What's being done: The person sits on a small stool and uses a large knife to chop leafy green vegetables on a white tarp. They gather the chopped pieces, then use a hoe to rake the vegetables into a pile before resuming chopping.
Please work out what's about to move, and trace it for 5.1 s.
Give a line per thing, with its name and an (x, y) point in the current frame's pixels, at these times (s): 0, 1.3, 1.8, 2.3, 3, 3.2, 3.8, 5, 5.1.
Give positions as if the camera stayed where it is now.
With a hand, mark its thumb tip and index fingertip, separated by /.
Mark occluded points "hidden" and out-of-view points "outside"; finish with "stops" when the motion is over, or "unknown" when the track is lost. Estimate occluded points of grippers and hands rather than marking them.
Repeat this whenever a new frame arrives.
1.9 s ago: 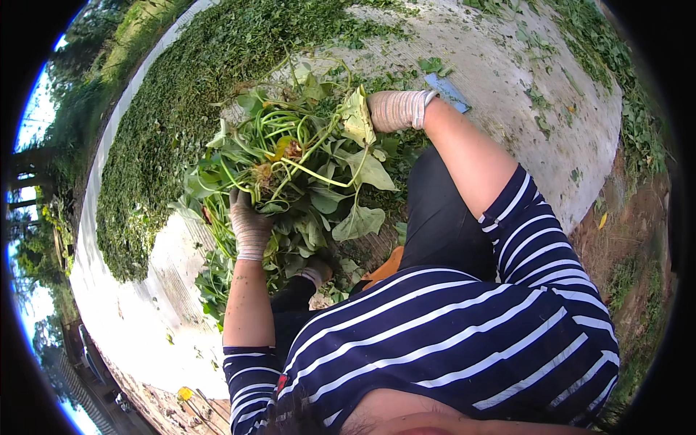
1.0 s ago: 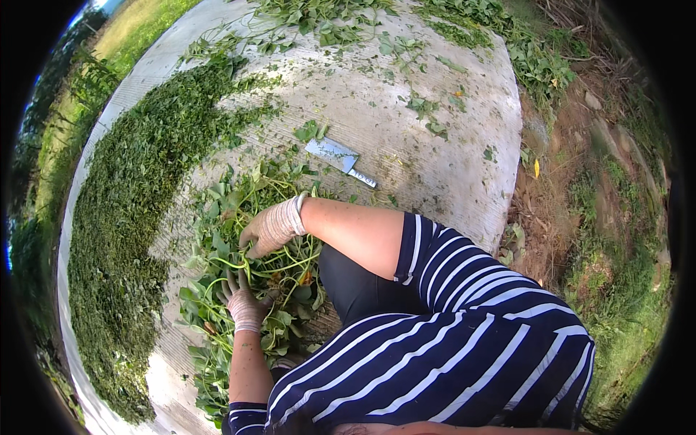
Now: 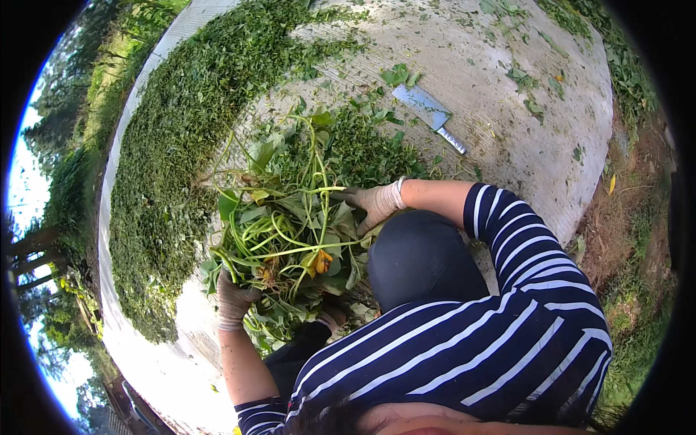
bunch of leafy green vines: (285, 234) (297, 231) (304, 238) stops
left hand: (263, 281)/(249, 258) (281, 271)/(277, 258) outside outside outside outside outside outside outside
right hand: (361, 234)/(331, 194) (422, 197)/(396, 203) (389, 255)/(382, 240) (208, 243)/(226, 214) (122, 313)/(127, 302) (125, 356)/(126, 350) outside (234, 429)/(233, 427) outside/(232, 434)

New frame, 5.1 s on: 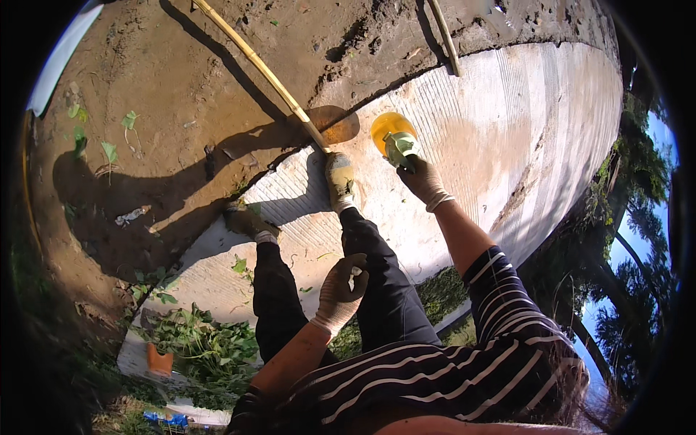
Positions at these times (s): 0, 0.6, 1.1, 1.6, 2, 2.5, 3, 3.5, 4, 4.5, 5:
yellow drink bottle with pale green lid: (396, 139) (286, 224) (234, 234) (202, 374) (213, 412) (165, 409) (120, 394) (81, 350) (63, 292) (62, 281) (62, 281)
brown broom with bamboo handle: (245, 49) (232, 53) outside hidden (43, 238) (56, 291) (50, 313) (44, 302) (44, 274) (43, 269) (65, 335)
left hand: (364, 274)/(360, 255) (322, 252)/(309, 247) (265, 250)/(261, 247) (227, 377)/(222, 373) (212, 413)/(216, 407) (176, 415)/(173, 412) (116, 395)/(120, 393) (79, 350)/(82, 349) (61, 292)/(64, 290) (68, 300)/(74, 297) (171, 403)/(179, 402)
right hand: (399, 168)/(400, 162) (303, 171)/(302, 155) (318, 66)/(324, 64) (409, 143)/(405, 125) (107, 349)/(109, 346) (103, 372)/(104, 370) (86, 381)/(86, 380) (66, 359)/(66, 357) (51, 342)/(51, 341) (47, 339)/(45, 336) (62, 368)/(60, 363)

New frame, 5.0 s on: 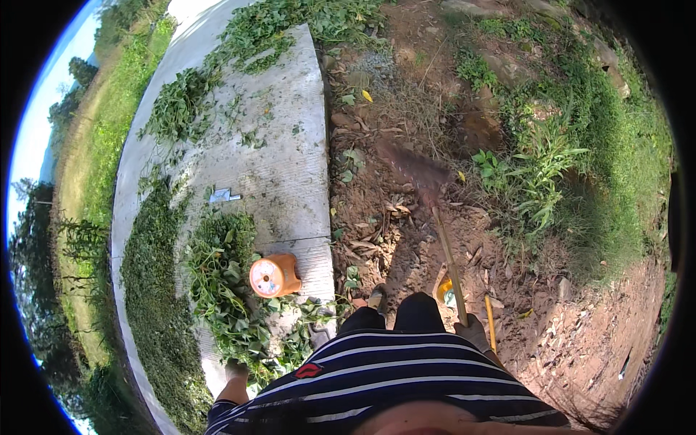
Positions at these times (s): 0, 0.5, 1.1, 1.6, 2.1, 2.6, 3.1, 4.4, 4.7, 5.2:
brown broom with bamboo handle: (444, 239) (372, 132) (304, 54) (289, 28) (294, 6) (285, 12) (263, 4) (253, 14) outside (246, 18)
small pile of chopped greens: (264, 60) (264, 60) (264, 60) (264, 60) (264, 60) (264, 60) (252, 53) (255, 54) (249, 57) (249, 57)
left hand: (249, 360)/(240, 355) (219, 306)/(218, 304) (218, 248)/(219, 249) (194, 104)/(194, 105) (236, 125)/(238, 131) (218, 95)/(219, 99) (253, 73)/(255, 77) (253, 58)/(253, 63) (234, 47)/(233, 51) (240, 24)/(245, 31)
right hand: (455, 324)/(458, 322) (394, 185)/(400, 180) (318, 66)/(324, 68) (299, 33)/(302, 34) (303, 4)/(305, 6) (290, 10)/(295, 9) outside (258, 6)/(256, 11) outside outside

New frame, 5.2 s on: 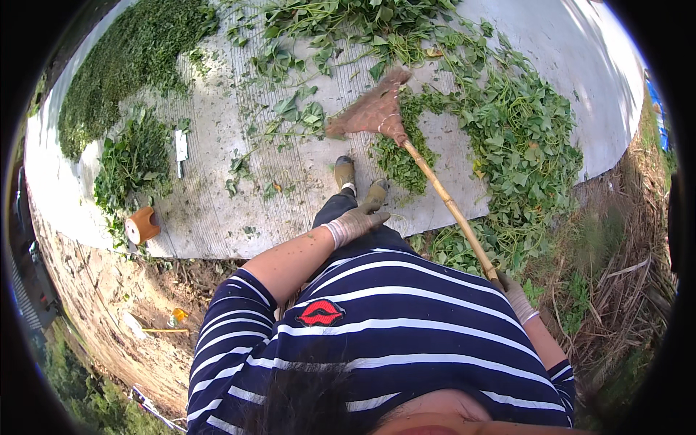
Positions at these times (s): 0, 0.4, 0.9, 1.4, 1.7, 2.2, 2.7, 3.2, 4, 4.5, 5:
brown broom with bamboo handle: (446, 198) (336, 186) (382, 25) (324, 103) (362, 78) (442, 61) (530, 185) (514, 220) (499, 180) (483, 174) (526, 166)
small pile of chopped greens: (402, 158) (402, 158) (402, 158) (402, 158) (402, 158) (402, 158) (402, 158) (416, 142) (325, 73) (326, 75) (372, 80)
loose leafy vine scraps: (296, 114) (296, 114) (272, 54) (270, 49) (277, 43) (279, 15) (301, 46) (301, 46) hidden hidden hidden
left hand: (384, 216)/(379, 209) (317, 179)/(322, 182) (370, 23)/(374, 27) (307, 100)/(311, 105) (349, 76)/(354, 79) (447, 55)/(447, 60) (538, 182)/(537, 187) (505, 212)/(503, 213) (488, 166)/(485, 171) (468, 161)/(466, 165) (516, 159)/(514, 162)
right hand: (492, 279)/(491, 273) (423, 190)/(406, 173) (559, 64)/(514, 16) (531, 135)/(512, 92) (509, 126)/(499, 90) (620, 270)/(628, 234) (638, 318)/(644, 296) (592, 309)/(596, 293) (593, 276)/(589, 261) (564, 264)/(563, 251) (623, 246)/(620, 232)

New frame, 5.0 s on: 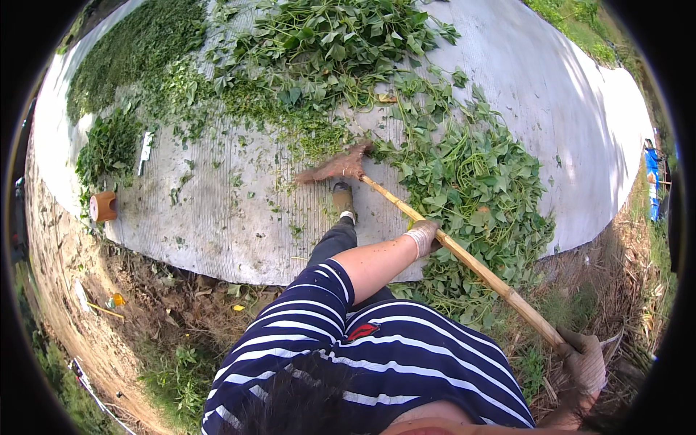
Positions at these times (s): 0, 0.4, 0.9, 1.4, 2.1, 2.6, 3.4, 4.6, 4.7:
brown broom with bamboo handle: (430, 228) (332, 144) (290, 115) (258, 87) (219, 57) (179, 49) (164, 116) (100, 40) (106, 63)
small pile of chopped greens: (272, 117) (220, 78) (186, 73) (171, 71) (142, 68) (133, 62) (177, 75) stops
left hand: (433, 219)/(432, 224) (342, 146)/(339, 155) (303, 124)/(307, 130) (282, 98)/(286, 106) (256, 57)/(261, 68) (200, 46)/(204, 58) (219, 146)/(224, 141) (132, 48)/(138, 50) (144, 94)/(149, 95)
right hand: (557, 349)/(558, 329) (480, 242)/(477, 227) (419, 166)/(419, 154) (384, 67)/(389, 71) outside outside (98, 36)/(100, 43) unknown

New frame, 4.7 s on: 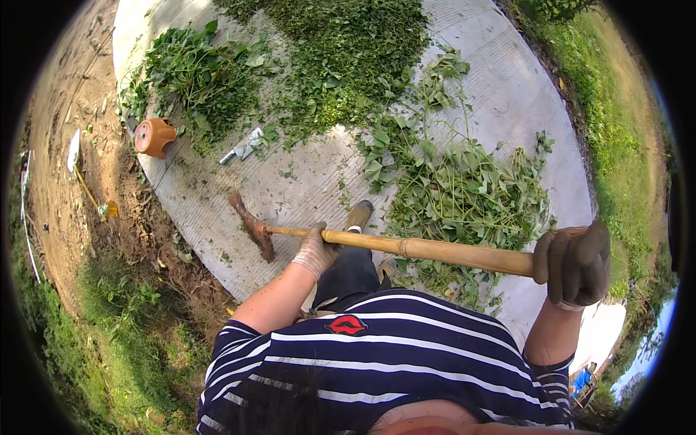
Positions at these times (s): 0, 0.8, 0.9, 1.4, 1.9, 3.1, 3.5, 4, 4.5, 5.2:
brown broom with bamboo handle: (343, 237) (419, 160) (424, 175) (473, 147) (373, 341) (396, 227) (382, 333) (404, 203) (380, 231) (393, 238)
small pile of chopped greens: (332, 103) (332, 103) (332, 103) (356, 82) (356, 104) (366, 87) (363, 93) (363, 93) (363, 93) (381, 85)
left hand: (325, 219)/(329, 225) (397, 167)/(397, 174) (403, 177)/(401, 183) (429, 110)/(427, 120) (378, 341)/(370, 342) (377, 191)/(369, 196) (374, 330)/(360, 328) (403, 183)/(393, 176) (371, 212)/(362, 215) (380, 229)/(376, 232)

